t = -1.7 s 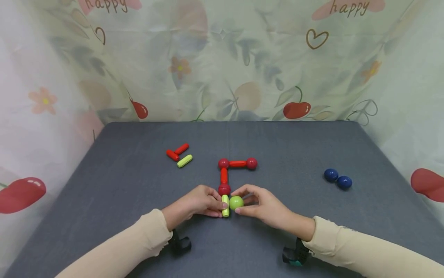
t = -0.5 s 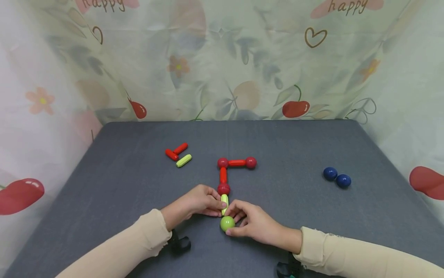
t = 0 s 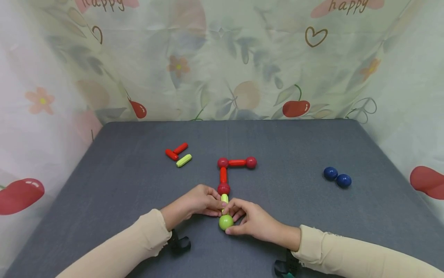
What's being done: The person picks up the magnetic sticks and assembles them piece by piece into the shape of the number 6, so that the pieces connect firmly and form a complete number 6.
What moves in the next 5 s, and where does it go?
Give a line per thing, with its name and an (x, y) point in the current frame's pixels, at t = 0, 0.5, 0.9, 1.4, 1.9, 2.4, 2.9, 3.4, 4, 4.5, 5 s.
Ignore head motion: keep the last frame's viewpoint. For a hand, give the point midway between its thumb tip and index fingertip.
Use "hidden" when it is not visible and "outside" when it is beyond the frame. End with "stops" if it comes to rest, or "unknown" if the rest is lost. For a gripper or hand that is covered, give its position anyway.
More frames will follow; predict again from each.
yellow-green magnetic stick: (184, 160) (184, 160) (184, 160) (184, 160) (185, 160) (185, 160) (188, 160) (221, 159) (244, 172) (249, 181) (250, 182)
left hand: (225, 202) (225, 202) (226, 202) (209, 179) (184, 159) (186, 164) (188, 162) (219, 162) (241, 174) (245, 181) (246, 182)

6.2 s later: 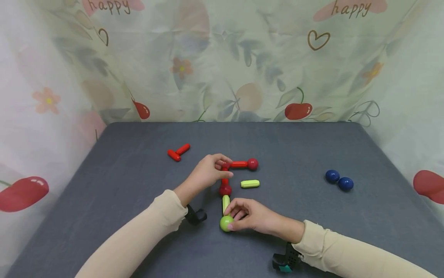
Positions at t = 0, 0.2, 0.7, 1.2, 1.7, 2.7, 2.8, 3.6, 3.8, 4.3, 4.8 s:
yellow-green magnetic stick: (250, 184) (250, 184) (250, 184) (250, 184) (250, 184) (250, 183) (250, 183) (246, 185) (243, 187) stops
left hand: (233, 168) (229, 176) (229, 181) stops
right hand: (227, 217) (227, 217) (226, 217) (226, 217) (235, 197) (245, 182) (245, 182) (240, 185) (238, 188) stops

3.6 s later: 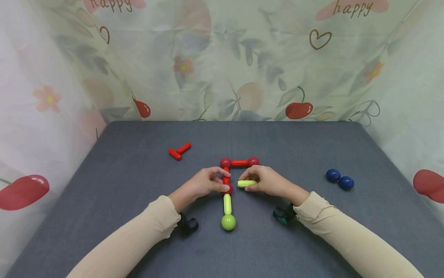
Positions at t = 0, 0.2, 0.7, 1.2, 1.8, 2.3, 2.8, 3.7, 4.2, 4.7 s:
left hand: (230, 181) (230, 180) (229, 180) (229, 181) (229, 181) (229, 181) (229, 181) (205, 155) (175, 150) (177, 152)

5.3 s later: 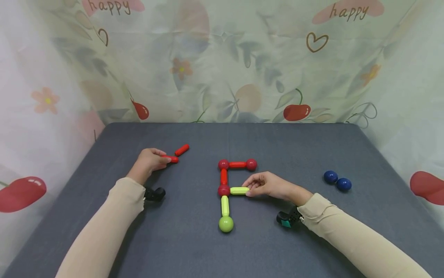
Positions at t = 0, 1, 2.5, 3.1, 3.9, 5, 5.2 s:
red magnetic stick: (170, 159) (240, 207) (254, 223) stops
left hand: (171, 157) (236, 201) (250, 220) (245, 199) (229, 183) stops
right hand: (244, 189) (244, 189) (244, 189) (244, 189) (244, 189) (249, 191) (247, 200)

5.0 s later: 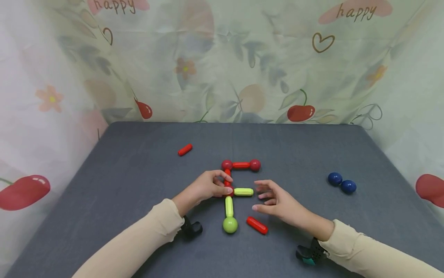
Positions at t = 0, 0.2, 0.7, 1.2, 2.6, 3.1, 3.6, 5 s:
red magnetic stick: (257, 225) (257, 225) (257, 225) (256, 226) (248, 224) stops
right hand: (253, 191) (251, 201) (250, 220) (251, 224) (243, 223) (241, 222) (250, 206) (341, 168)

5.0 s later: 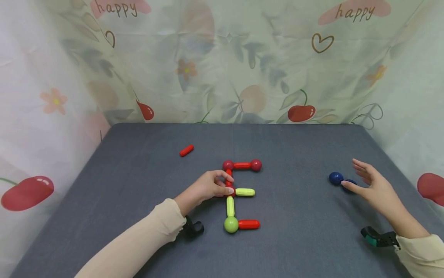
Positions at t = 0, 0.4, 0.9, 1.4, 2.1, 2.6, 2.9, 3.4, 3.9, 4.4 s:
blue magnetic ball: (350, 186) (350, 186) (351, 186) (342, 177) (300, 181) (276, 189) (265, 193) (261, 192) stops
right hand: (342, 168) (341, 179) (340, 183) (331, 173) (292, 177) (270, 186) (260, 191) (257, 191) stops

